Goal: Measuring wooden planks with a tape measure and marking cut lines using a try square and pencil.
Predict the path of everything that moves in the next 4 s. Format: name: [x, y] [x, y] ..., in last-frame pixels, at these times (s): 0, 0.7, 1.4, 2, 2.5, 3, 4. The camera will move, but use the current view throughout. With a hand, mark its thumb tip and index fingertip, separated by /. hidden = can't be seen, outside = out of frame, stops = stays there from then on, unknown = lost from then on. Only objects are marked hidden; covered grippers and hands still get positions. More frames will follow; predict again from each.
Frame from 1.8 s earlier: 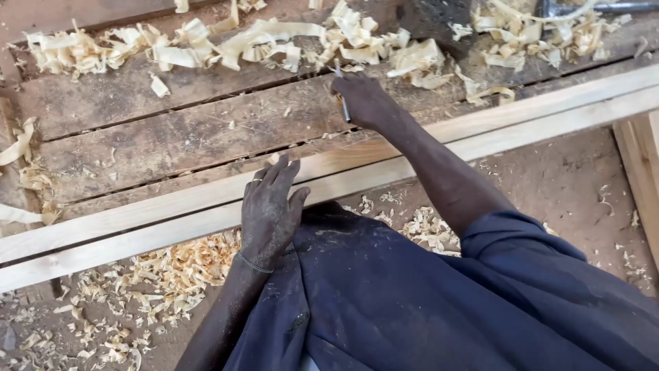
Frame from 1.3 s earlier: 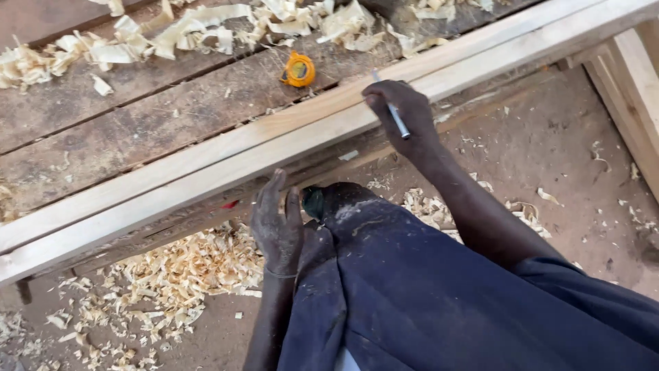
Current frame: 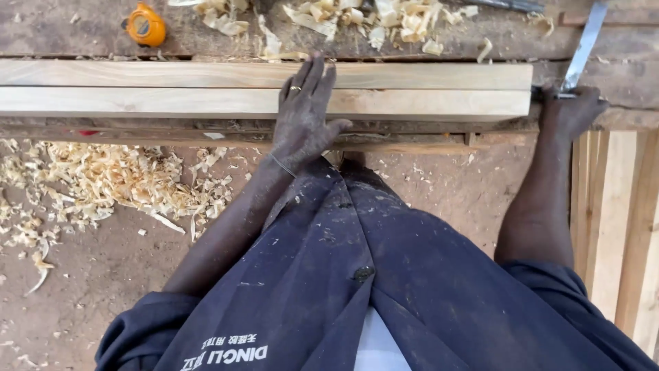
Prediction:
silver pencil: [565, 96] [575, 141] [529, 140] [544, 136] [529, 138] [542, 156] [529, 131]
metal try square: [579, 60] [573, 102] [537, 89] [550, 90] [539, 86] [545, 101] [519, 84]
left hand: [350, 121]/[330, 62] [396, 127]/[392, 58] [392, 129]/[394, 60] [399, 125]/[401, 65] [404, 123]/[395, 64] [464, 137]/[467, 62] [477, 126]/[520, 95]
right hand: [549, 86]/[575, 90] [568, 122]/[577, 115] [535, 124]/[541, 113] [550, 126]/[547, 113] [535, 123]/[539, 109] [532, 135]/[540, 132] [519, 115]/[518, 117]

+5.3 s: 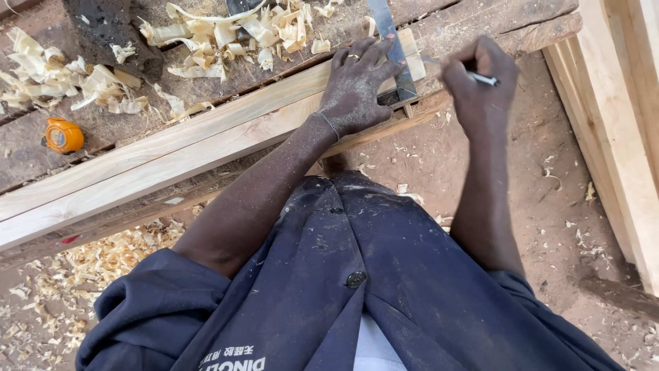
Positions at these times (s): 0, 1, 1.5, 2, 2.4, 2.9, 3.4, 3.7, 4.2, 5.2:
silver pencil: [468, 74] [410, 118] [293, 162] [184, 183] [142, 222] [117, 224] [66, 188] [78, 214] [86, 209] [73, 200]
metal try square: [394, 54] [375, 47] [231, 118] [66, 195] [70, 178] [83, 169] [72, 176] [76, 174] stops
left hand: [389, 112]/[401, 60] [378, 110]/[389, 84] [255, 169]/[256, 156] [92, 226]/[98, 213] [86, 216]/[81, 199] [102, 215]/[100, 190] [91, 219]/[91, 196] [98, 217]/[94, 188] [91, 220]/[91, 193] [103, 219]/[95, 189]
right hand: [450, 61]/[452, 66] [396, 87]/[388, 102] [267, 155]/[263, 163] [156, 157]/[159, 165] [126, 208]/[146, 209] [105, 219]/[123, 210] [53, 186]/[62, 186] [65, 213]/[78, 214] [75, 207]/[83, 209] [60, 199]/[73, 202]

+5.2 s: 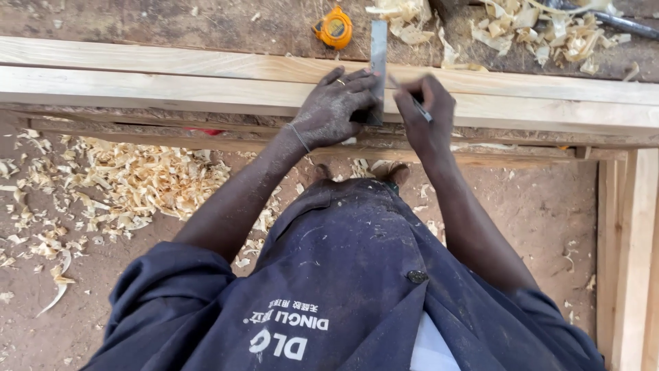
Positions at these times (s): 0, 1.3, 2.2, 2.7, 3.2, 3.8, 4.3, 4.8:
silver pencil: [410, 98] [392, 8] outside outside outside outside outside outside
metal try square: [377, 77] [291, 70] outside outside outside outside outside outside
long wooden plank with darker grain: [259, 68] [259, 68] outside outside outside outside stops
left hand: [360, 129]/[379, 98] [276, 106]/[279, 100] outside outside outside outside outside outside
right hand: [398, 91]/[402, 100] [384, 6]/[386, 8] outside outside outside outside outside outside

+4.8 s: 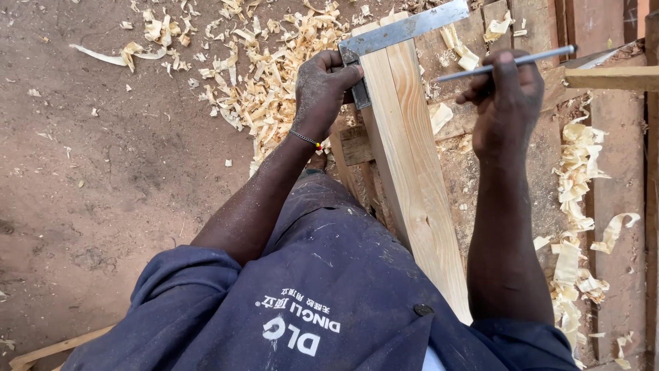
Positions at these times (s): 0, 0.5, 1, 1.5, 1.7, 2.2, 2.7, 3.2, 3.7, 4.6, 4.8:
silver pencil: [502, 64] [384, 13] [407, 7] [566, 263] [632, 370] outside outside [461, 368] [427, 337] [422, 369] outside
metal try square: [387, 35] [373, 40] [383, 37] [358, 57] [457, 124] [463, 297] [441, 303] [438, 305] [445, 309] [458, 301] [459, 302]
left hand: [359, 71]/[348, 71] [359, 71]/[344, 74] [362, 70]/[354, 68] [365, 81]/[359, 77] [444, 146]/[442, 142] [491, 277]/[492, 284] [452, 306]/[478, 290] [431, 317]/[478, 292] [414, 315]/[409, 308] [409, 294]/[438, 313] [409, 295]/[437, 314]
right hand: [501, 54]/[485, 62] [409, 1]/[416, 6] [401, 9]/[404, 16] [628, 224]/[619, 224] outside/[629, 364] outside outside [469, 368]/[469, 359] [420, 329]/[402, 318] outside/[426, 350] outside/[449, 367]

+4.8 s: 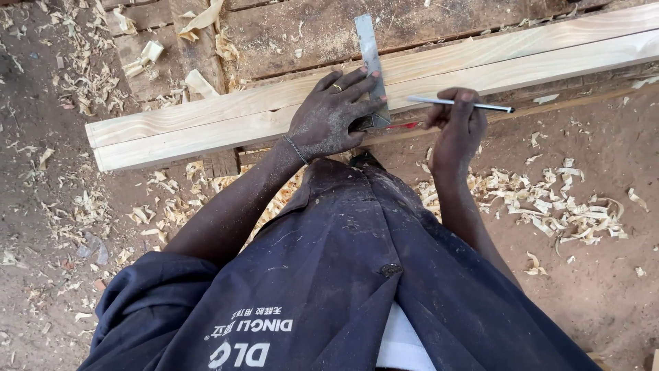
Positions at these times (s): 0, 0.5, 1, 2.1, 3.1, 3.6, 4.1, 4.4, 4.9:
silver pencil: [460, 103] [411, 82] [422, 104] [409, 80] [434, 121] outside [260, 19] [139, 60] [91, 108]
metal try square: [373, 74] [371, 78] [369, 78] [366, 74] [367, 74] [288, 87] [251, 246] [243, 257] [231, 265]
left hand: [360, 131]/[385, 100] [358, 131]/[381, 101] [359, 136]/[379, 103] [359, 132]/[373, 104] [380, 131]/[375, 103] [286, 137]/[269, 130] [284, 206]/[265, 197] [262, 210]/[263, 193] [246, 219]/[252, 205]
right hand: [467, 92]/[441, 97] [400, 76]/[397, 73] [403, 101]/[404, 110] [396, 79]/[395, 87] [416, 113]/[415, 118] outside [248, 55]/[245, 53] [144, 103]/[137, 101] [91, 116]/[101, 111]

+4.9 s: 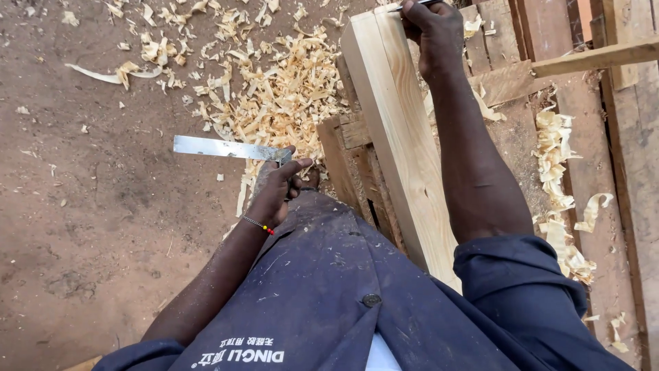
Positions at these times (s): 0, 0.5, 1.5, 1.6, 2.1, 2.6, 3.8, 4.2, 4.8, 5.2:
silver pencil: [412, 5] [447, 103] [505, 263] [505, 267] [504, 325] outside outside outside outside outside
metal try square: [243, 150] [242, 147] [335, 284] [333, 299] outside outside outside outside outside outside
left hand: [302, 165]/[313, 163] [308, 157]/[291, 162] [382, 298]/[382, 295] [383, 312]/[381, 309] outside outside outside outside outside outside
right hand: [404, 5]/[408, 14] [406, 25]/[421, 22] [471, 269]/[468, 267] [471, 273]/[470, 269] [485, 329]/[482, 321] outside outside outside outside outside

